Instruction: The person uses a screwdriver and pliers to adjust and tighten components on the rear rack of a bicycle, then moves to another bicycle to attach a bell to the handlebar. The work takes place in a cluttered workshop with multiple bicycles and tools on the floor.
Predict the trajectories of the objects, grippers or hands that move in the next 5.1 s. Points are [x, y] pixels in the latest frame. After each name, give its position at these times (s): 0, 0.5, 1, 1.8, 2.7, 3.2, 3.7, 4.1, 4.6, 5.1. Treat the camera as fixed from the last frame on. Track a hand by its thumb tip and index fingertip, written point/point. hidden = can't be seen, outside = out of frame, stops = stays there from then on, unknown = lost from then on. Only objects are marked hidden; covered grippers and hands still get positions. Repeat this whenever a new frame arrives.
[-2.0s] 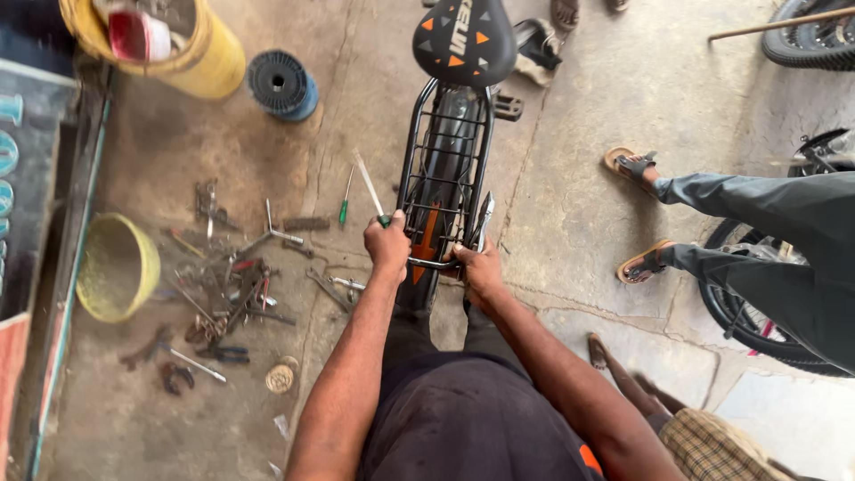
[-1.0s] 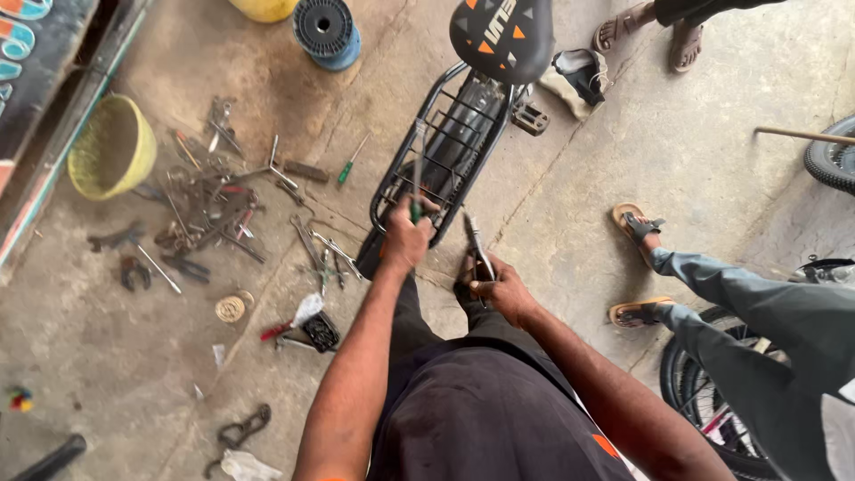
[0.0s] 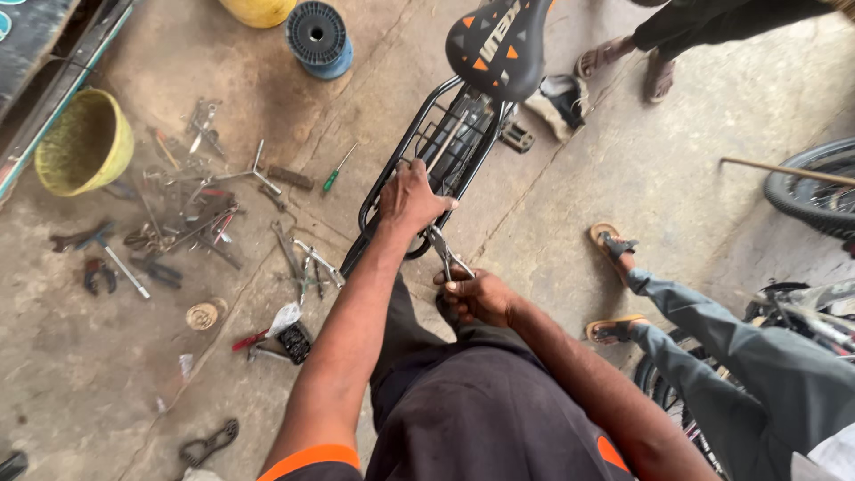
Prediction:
long green-handled screwdriver: [445, 147] [459, 151] [460, 145] [476, 164] [411, 178] [429, 196] [376, 232] [378, 230] [395, 183] [392, 190]
steel pliers: [448, 257] [444, 255] [446, 258] [454, 249] [443, 256] [485, 212] [428, 204] [414, 206] [423, 191] [412, 175]
black and orange bicycle with rear rack: [470, 112] [470, 115] [472, 113] [475, 114] [479, 112] [467, 109] [469, 104] [468, 92] [470, 99] [462, 97]
left hand: [450, 204]/[415, 169] [435, 193]/[431, 171] [435, 194]/[429, 163] [434, 194]/[434, 190] [408, 222]/[407, 216] [416, 233]/[414, 222] [411, 257]/[408, 252] [415, 247]/[407, 244] [423, 229]/[423, 216] [417, 224]/[411, 215]
right hand: [448, 285]/[439, 281] [452, 282]/[441, 282] [451, 279]/[436, 283] [463, 253]/[445, 267] [457, 294]/[437, 274] [476, 254]/[483, 232] [458, 199]/[446, 188] [450, 189]/[440, 185] [455, 189]/[444, 179] [444, 189]/[442, 177]

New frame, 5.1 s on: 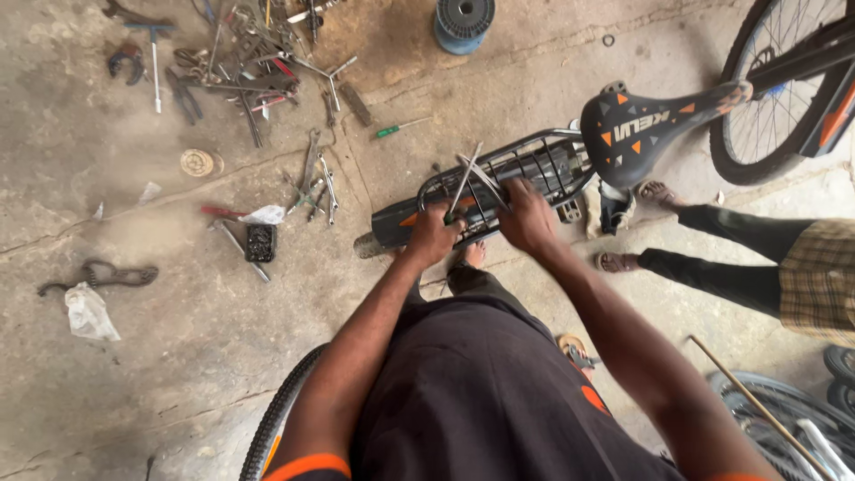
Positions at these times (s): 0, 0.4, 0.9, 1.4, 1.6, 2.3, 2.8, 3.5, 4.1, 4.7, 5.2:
long green-handled screwdriver: [464, 182] [471, 186] [487, 187] [488, 190] [491, 186] [488, 186] [457, 161] [473, 181] [486, 188] [471, 176] [465, 174]
steel pliers: [486, 182] [488, 290] [467, 270] [456, 261] [452, 255] [451, 256] [460, 264] [456, 280] [455, 258] stops
black and orange bicycle with rear rack: [572, 152] [574, 161] [577, 178] [579, 180] [583, 176] [584, 184] [584, 178] [586, 172] [584, 180] [584, 170] [579, 158]
left hand: [463, 222]/[462, 211] [461, 222]/[454, 213] [474, 225]/[461, 217] [477, 225]/[464, 214] [476, 220]/[461, 216] [482, 234]/[459, 215] [465, 195]/[457, 197] [472, 226]/[459, 212] [478, 224]/[464, 214] [470, 206]/[462, 202] [472, 205]/[462, 200]
right hand: [502, 211]/[508, 200] [484, 308]/[488, 295] [460, 281]/[475, 257] [449, 265]/[470, 249] [444, 255]/[466, 241] [443, 259]/[461, 246] [447, 278]/[445, 288] [449, 298]/[442, 299] [446, 265]/[449, 251] [451, 264]/[457, 267] [452, 291]/[456, 297]

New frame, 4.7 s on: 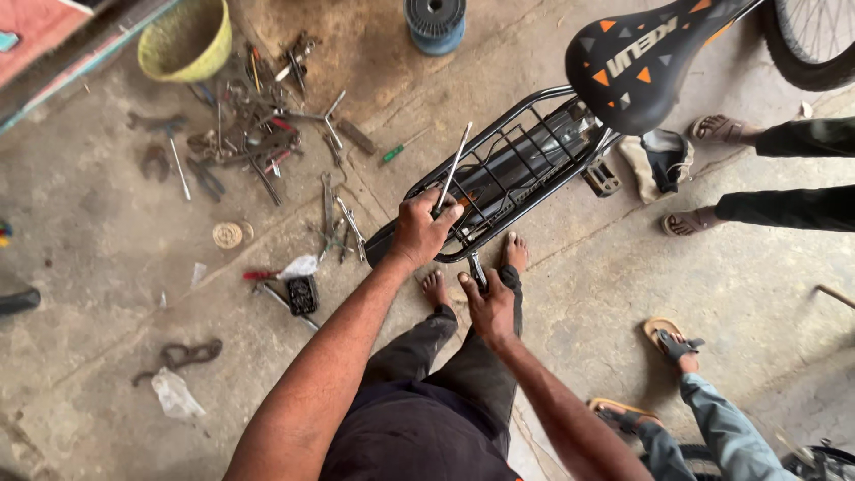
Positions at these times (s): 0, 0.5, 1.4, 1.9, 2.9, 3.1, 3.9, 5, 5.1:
long green-handled screwdriver: [452, 171] [441, 170] [427, 165] [376, 265] [405, 242] [409, 235] [401, 230] [460, 196] [462, 197]
steel pliers: [478, 274] [468, 271] [499, 321] [475, 312] [453, 334] [452, 327] [465, 329] [494, 276] [488, 299]
left hand: [460, 206]/[451, 204] [457, 203]/[447, 201] [444, 199]/[442, 200] [362, 280]/[355, 276] [394, 243]/[389, 237] [397, 238]/[394, 230] [377, 232]/[401, 222] [511, 94]/[496, 127] [513, 96]/[500, 124]
right hand: [465, 276]/[475, 276] [469, 308]/[477, 313] [494, 351]/[493, 336] [471, 342]/[478, 317] [435, 349]/[437, 351] [431, 346]/[437, 344] [449, 348]/[464, 335] [479, 303]/[480, 293] [476, 328]/[483, 311]

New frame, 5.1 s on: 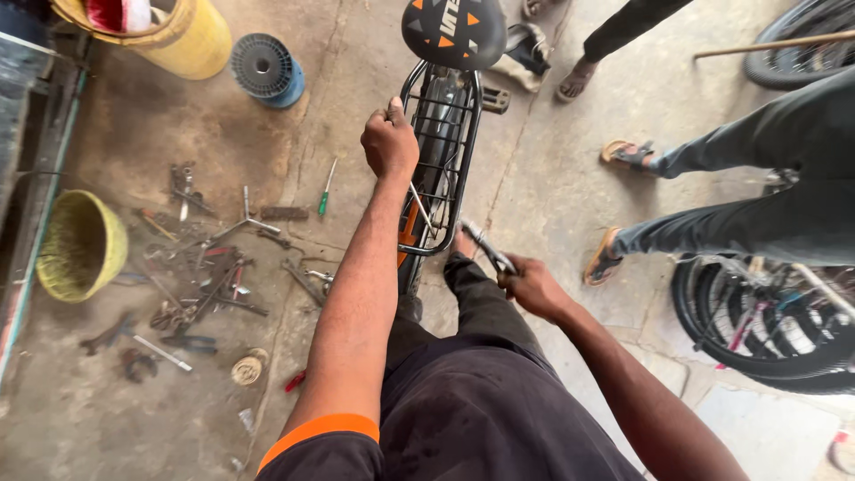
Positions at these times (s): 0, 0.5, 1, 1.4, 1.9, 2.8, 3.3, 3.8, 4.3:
long green-handled screwdriver: [415, 196] [420, 198] [421, 200] [421, 202] [404, 196] [405, 260] hidden hidden hidden
steel pliers: [490, 251] [468, 249] [462, 249] [461, 252] [473, 253] [472, 250] [472, 244] [471, 234] [470, 236]
left hand: [395, 100]/[400, 125] [403, 105]/[406, 124] [402, 102]/[405, 123] [404, 106]/[406, 126] [368, 106]/[377, 121] [417, 261]/[411, 265] [489, 242]/[490, 255] [495, 235]/[504, 224] [494, 228]/[500, 240]
right hand: [499, 277]/[493, 262] [500, 260]/[494, 259] [491, 271]/[492, 262] [485, 270]/[483, 264] [485, 269]/[491, 275] [478, 273]/[491, 284] [493, 264]/[504, 274] [502, 252]/[508, 261] [507, 243]/[520, 254]

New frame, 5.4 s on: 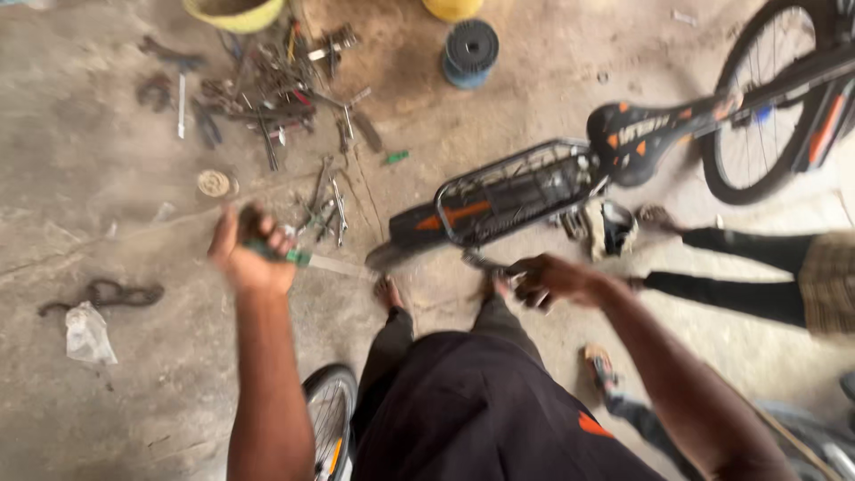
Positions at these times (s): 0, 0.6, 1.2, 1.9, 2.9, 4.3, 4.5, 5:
long green-handled screwdriver: [315, 262] hidden hidden hidden [552, 201] [444, 254] stops
steel pliers: [492, 267] [509, 297] [562, 281] [572, 288] [584, 212] [520, 181] [509, 169] [500, 188]
black and orange bicycle with rear rack: [588, 160] [588, 160] [588, 160] [588, 160] [588, 160] [574, 169] [578, 165] [572, 169]
left hand: [222, 201]/[257, 204] [543, 144]/[537, 153] [592, 223]/[567, 231] [585, 206]/[567, 218] [573, 210]/[565, 216] [413, 274]/[407, 266] [414, 268]/[415, 257] [413, 257]/[410, 254]
right hand: [518, 277]/[507, 274] [491, 319]/[498, 302] [540, 298]/[545, 286] [553, 302]/[554, 296] [557, 219]/[568, 218] [509, 213]/[529, 191] [505, 202]/[518, 182] [505, 215]/[514, 191]

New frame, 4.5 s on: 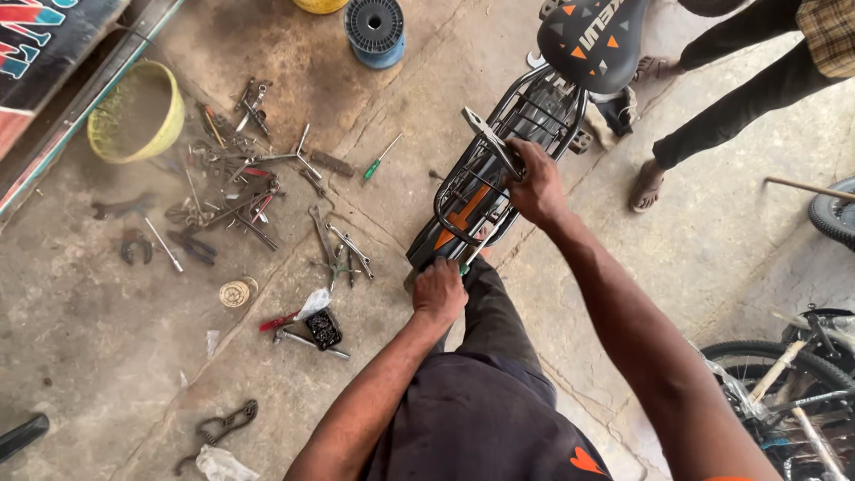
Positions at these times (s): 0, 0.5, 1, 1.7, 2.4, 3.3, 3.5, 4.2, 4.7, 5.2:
long green-handled screwdriver: [474, 254] [479, 250] [472, 245] [472, 240] [567, 154] [626, 122] [622, 125] [618, 132] [612, 128] [539, 135]
steel pliers: [492, 140] [493, 162] [500, 166] [518, 134] [532, 266] [494, 230] [489, 228] [479, 222] [489, 237] [449, 235]
left hand: [456, 281]/[451, 271] [450, 271]/[445, 270] [438, 263]/[439, 257] [443, 267]/[440, 262] [525, 181]/[525, 165] [576, 146]/[568, 132] [571, 147]/[565, 136] [560, 151]/[559, 141] [564, 149]/[560, 137] [517, 134]/[521, 119]
right hand: [507, 174]/[507, 147] [513, 185]/[509, 157] [527, 185]/[512, 158] [515, 164]/[526, 155] [513, 298]/[512, 277] [476, 277]/[472, 231] [469, 265]/[468, 219] [443, 230]/[447, 217] [463, 268]/[452, 232] [411, 235]/[435, 219]

